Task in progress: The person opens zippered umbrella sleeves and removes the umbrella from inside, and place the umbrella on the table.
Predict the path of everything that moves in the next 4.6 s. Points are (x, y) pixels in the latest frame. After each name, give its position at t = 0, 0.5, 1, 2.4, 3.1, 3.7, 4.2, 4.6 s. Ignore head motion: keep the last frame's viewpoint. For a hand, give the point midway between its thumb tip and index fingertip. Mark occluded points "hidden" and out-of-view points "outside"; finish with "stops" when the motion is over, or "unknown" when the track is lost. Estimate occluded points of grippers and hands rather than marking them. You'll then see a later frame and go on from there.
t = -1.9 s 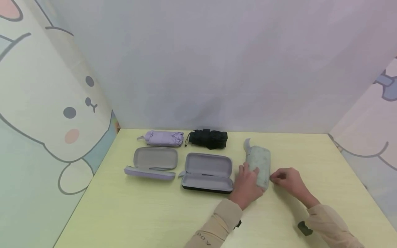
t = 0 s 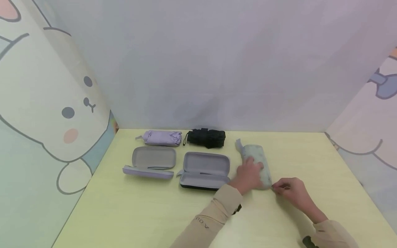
mint green zippered umbrella case: (256, 166) (257, 166) (256, 167) (255, 171) (258, 173) stops
left hand: (264, 179) (266, 180) (266, 178) (269, 180) (258, 167) (256, 167) (251, 165) (250, 166)
right hand: (277, 191) (277, 191) (277, 192) (275, 201) (281, 198) (289, 200) (287, 201) (281, 200)

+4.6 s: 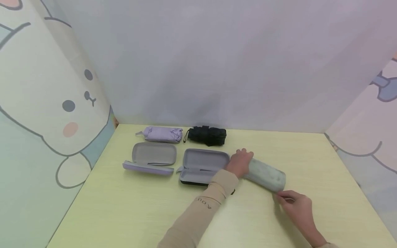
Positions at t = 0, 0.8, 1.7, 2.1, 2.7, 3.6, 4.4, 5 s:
mint green zippered umbrella case: (261, 173) (261, 173) (260, 172) (260, 172) (260, 171) (266, 175) (262, 185) (262, 184)
left hand: (250, 164) (249, 168) (249, 170) (249, 171) (250, 172) (253, 173) (258, 200) (257, 201)
right hand: (280, 199) (276, 195) (262, 190) (258, 189) (261, 188) (295, 169) (279, 175) (277, 177)

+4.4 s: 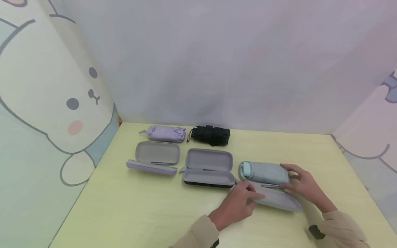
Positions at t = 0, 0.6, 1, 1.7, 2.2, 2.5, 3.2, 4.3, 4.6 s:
mint green zippered umbrella case: (267, 187) (267, 186) (267, 186) (267, 186) (268, 186) (267, 187) (267, 187) (266, 181) (265, 178)
light blue folded umbrella: (265, 172) (265, 172) (266, 173) (267, 173) (272, 170) (276, 157) (269, 143) (261, 140) (260, 140)
left hand: (262, 203) (261, 203) (260, 202) (261, 202) (261, 202) (260, 202) (260, 203) (256, 201) (255, 198)
right hand: (284, 177) (282, 179) (280, 178) (282, 178) (290, 175) (292, 163) (283, 146) (273, 141) (272, 142)

